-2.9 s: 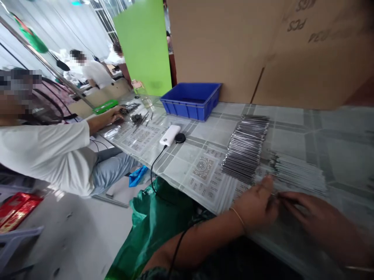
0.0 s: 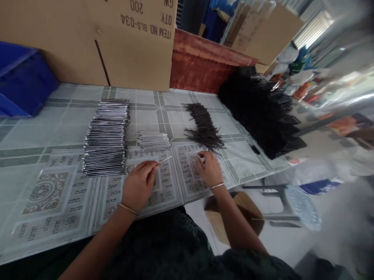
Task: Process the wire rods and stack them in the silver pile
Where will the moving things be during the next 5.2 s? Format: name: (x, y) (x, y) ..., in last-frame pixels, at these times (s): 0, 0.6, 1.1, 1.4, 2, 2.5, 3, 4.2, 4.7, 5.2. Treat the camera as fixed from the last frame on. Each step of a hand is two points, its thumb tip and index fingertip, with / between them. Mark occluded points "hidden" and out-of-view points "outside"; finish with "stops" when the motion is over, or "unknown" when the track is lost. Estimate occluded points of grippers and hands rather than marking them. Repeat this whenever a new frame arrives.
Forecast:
thin silver rod: (165, 160) (148, 171) (154, 172) (155, 171) (154, 172) (151, 173) hidden hidden hidden hidden
short black sleeve: (201, 159) (205, 153) (174, 170) (173, 170) (174, 171) (163, 173) (107, 175) hidden hidden hidden
left hand: (158, 168)/(160, 165) (142, 179)/(147, 175) (142, 180)/(147, 174) (142, 181)/(148, 174) (142, 181)/(147, 174) (144, 181)/(149, 173) (84, 185)/(68, 169) (88, 151)/(76, 144) (86, 156)/(63, 145) (146, 170)/(151, 163)
right hand: (194, 160)/(194, 158) (205, 153)/(202, 150) (169, 171)/(164, 169) (168, 170)/(163, 169) (168, 171)/(163, 169) (161, 175)/(156, 171) (99, 178)/(103, 176) (100, 172)/(96, 150) (160, 163)/(160, 153) (161, 164)/(160, 162)

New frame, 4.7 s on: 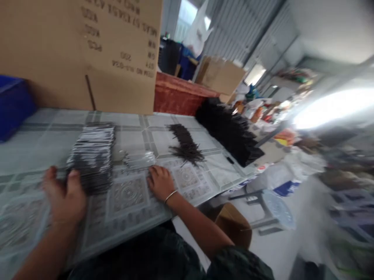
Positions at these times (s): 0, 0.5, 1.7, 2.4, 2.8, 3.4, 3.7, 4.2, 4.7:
short black sleeve: hidden hidden (159, 180) (159, 184) (118, 194) hidden hidden hidden hidden
left hand: (74, 178)/(49, 168) (134, 188)/(139, 181) (127, 197)/(133, 189) (127, 197)/(134, 188) (106, 199)/(91, 184) (63, 196)/(46, 184) (78, 191)/(61, 178) (112, 188)/(108, 170) (126, 178)/(130, 178)
right hand: (148, 181)/(148, 171) (148, 181)/(147, 179) (154, 182)/(151, 181) (151, 185)/(148, 184) (108, 198)/(109, 199) (86, 201)/(94, 168) (91, 201)/(94, 168) (143, 185)/(139, 176) (182, 163)/(181, 161)

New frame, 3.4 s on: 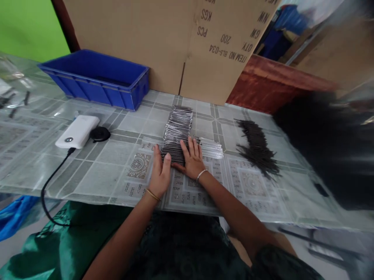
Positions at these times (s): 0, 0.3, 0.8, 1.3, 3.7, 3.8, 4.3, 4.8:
left hand: (169, 158)/(158, 144) (176, 157)/(166, 143) (196, 164)/(196, 149) (202, 160)/(201, 160) (190, 177)/(188, 173) stops
right hand: (173, 166)/(181, 142) (177, 168)/(183, 142) (212, 171)/(209, 162) (254, 165)/(251, 162) unknown

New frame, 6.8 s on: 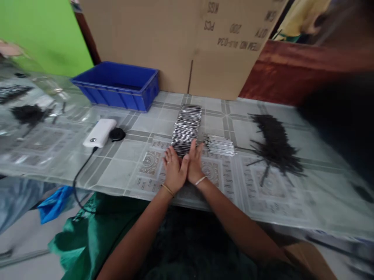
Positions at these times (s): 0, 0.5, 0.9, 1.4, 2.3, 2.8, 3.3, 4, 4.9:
short black sleeve: hidden hidden hidden (265, 140) (245, 174) (248, 172) (234, 175) (180, 156) hidden
left hand: (187, 157)/(171, 147) (192, 157)/(177, 142) (216, 155)/(217, 153) (216, 152)/(216, 153) (214, 173)/(215, 171) unknown
right hand: (182, 157)/(195, 141) (232, 153)/(233, 139) (246, 146)/(243, 145) (261, 137)/(258, 134) (240, 172)/(235, 169) (238, 171)/(236, 167) (232, 176)/(228, 172) (177, 155)/(176, 154) (252, 160)/(250, 161)

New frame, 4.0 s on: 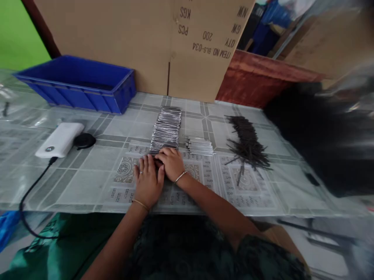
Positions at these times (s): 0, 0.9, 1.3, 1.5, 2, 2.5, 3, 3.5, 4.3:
thin silver rod: hidden (219, 155) (209, 163) (196, 172) (198, 171) (197, 171) (194, 174) hidden hidden
short black sleeve: hidden hidden hidden (231, 162) (216, 173) (215, 173) (204, 176) (173, 169) hidden
left hand: (163, 167)/(150, 155) (207, 173)/(203, 163) (206, 168)/(205, 166) (188, 175)/(190, 171) (187, 177)/(190, 172) (187, 177)/(189, 172) (189, 178)/(194, 172) (166, 170)/(152, 153) (158, 149)/(145, 143)
right hand: (155, 160)/(154, 159) (227, 160)/(226, 160) (224, 173)/(219, 168) (234, 164)/(229, 161) (210, 172)/(205, 170) (208, 173)/(205, 171) (201, 176)/(198, 173) (166, 171)/(166, 171) (160, 169)/(162, 148)

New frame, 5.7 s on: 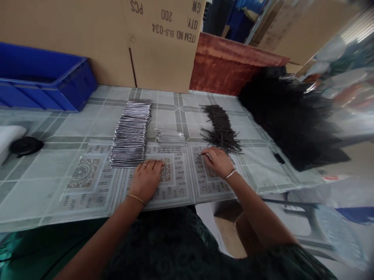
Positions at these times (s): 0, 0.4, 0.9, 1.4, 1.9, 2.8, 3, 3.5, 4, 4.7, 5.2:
thin silver rod: (168, 163) (170, 160) (167, 168) (165, 171) (170, 168) (170, 168) (170, 168) hidden hidden hidden hidden
short black sleeve: (206, 155) (195, 157) (186, 167) (193, 166) (193, 168) (192, 168) (192, 168) (157, 167) hidden hidden hidden
left hand: (162, 168)/(162, 165) (161, 167)/(162, 166) (161, 172)/(160, 169) (156, 174)/(158, 173) (157, 173)/(157, 172) (157, 173)/(158, 172) (157, 173)/(159, 172) (157, 179)/(147, 156) (121, 160)/(105, 149) (133, 162)/(123, 145) (165, 155)/(167, 155)
right hand: (204, 156)/(199, 154) (189, 159)/(185, 155) (176, 169)/(174, 168) (189, 165)/(184, 164) (187, 167)/(183, 166) (186, 167)/(182, 166) (185, 168)/(182, 166) (151, 166)/(151, 166) (124, 167)/(129, 144) (194, 153)/(195, 144) (227, 155)/(225, 153)

